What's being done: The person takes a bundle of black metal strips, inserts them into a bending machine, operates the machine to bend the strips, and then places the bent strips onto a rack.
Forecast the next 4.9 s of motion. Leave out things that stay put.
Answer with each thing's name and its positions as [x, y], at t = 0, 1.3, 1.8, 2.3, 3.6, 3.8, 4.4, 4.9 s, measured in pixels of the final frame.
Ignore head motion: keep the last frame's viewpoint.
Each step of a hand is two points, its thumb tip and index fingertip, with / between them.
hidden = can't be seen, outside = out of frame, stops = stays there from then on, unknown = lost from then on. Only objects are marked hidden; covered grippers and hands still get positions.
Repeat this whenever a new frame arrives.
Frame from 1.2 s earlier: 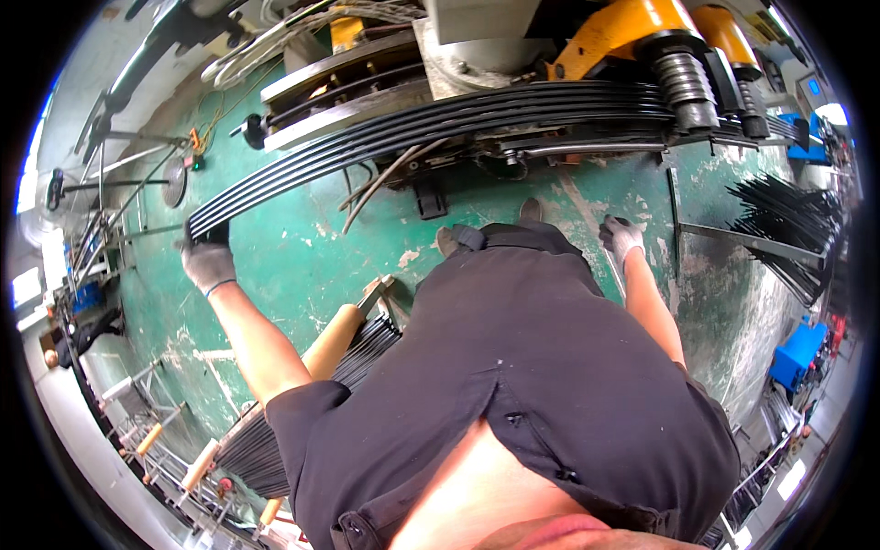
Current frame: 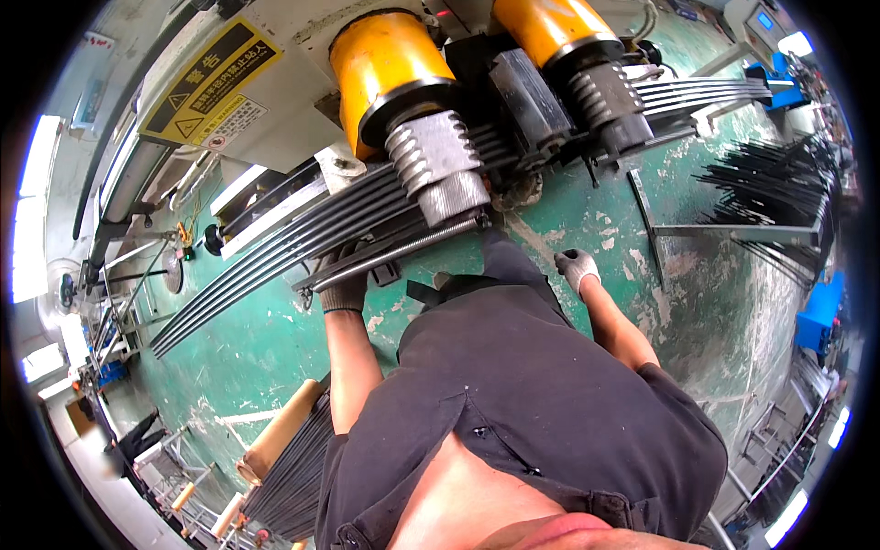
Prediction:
bundle of black metal strips: [488, 146] [490, 148] [500, 160] [518, 161] [503, 157] [506, 160] [508, 175] [513, 169]
left hand: [362, 257]/[361, 244] [154, 284]/[151, 265] unknown
right hand: [557, 255]/[559, 259] [473, 139]/[456, 129] [444, 137]/[427, 118] [458, 121]/[443, 126] [447, 129]/[429, 118] [442, 133]/[428, 121] [449, 140]/[441, 133] [445, 142]/[438, 134]

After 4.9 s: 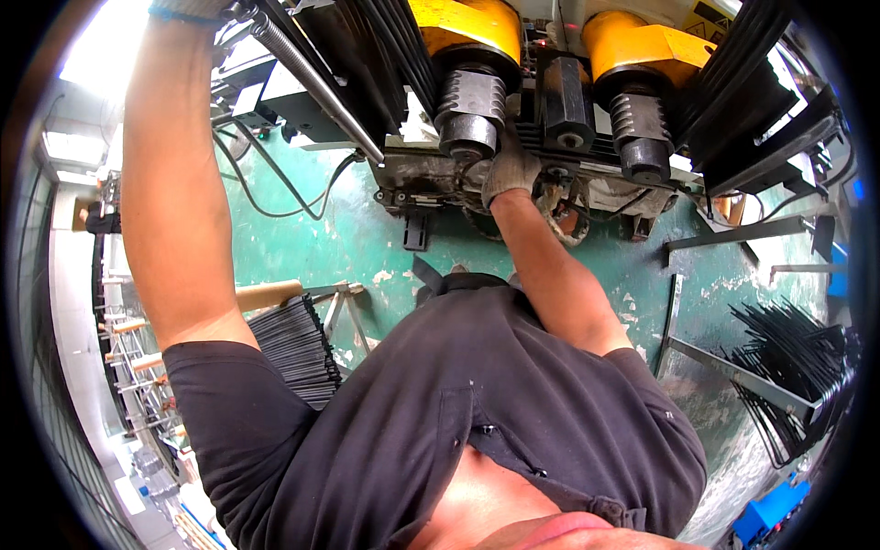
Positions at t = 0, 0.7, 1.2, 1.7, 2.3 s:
bundle of black metal strips: [529, 139] [539, 177] [420, 369] [243, 504] outside
left hand: outside outside [194, 458]/[193, 449] outside outside
right hand: [505, 122]/[506, 117] [522, 181]/[518, 167] [432, 260]/[439, 254] [225, 451]/[229, 435] outside

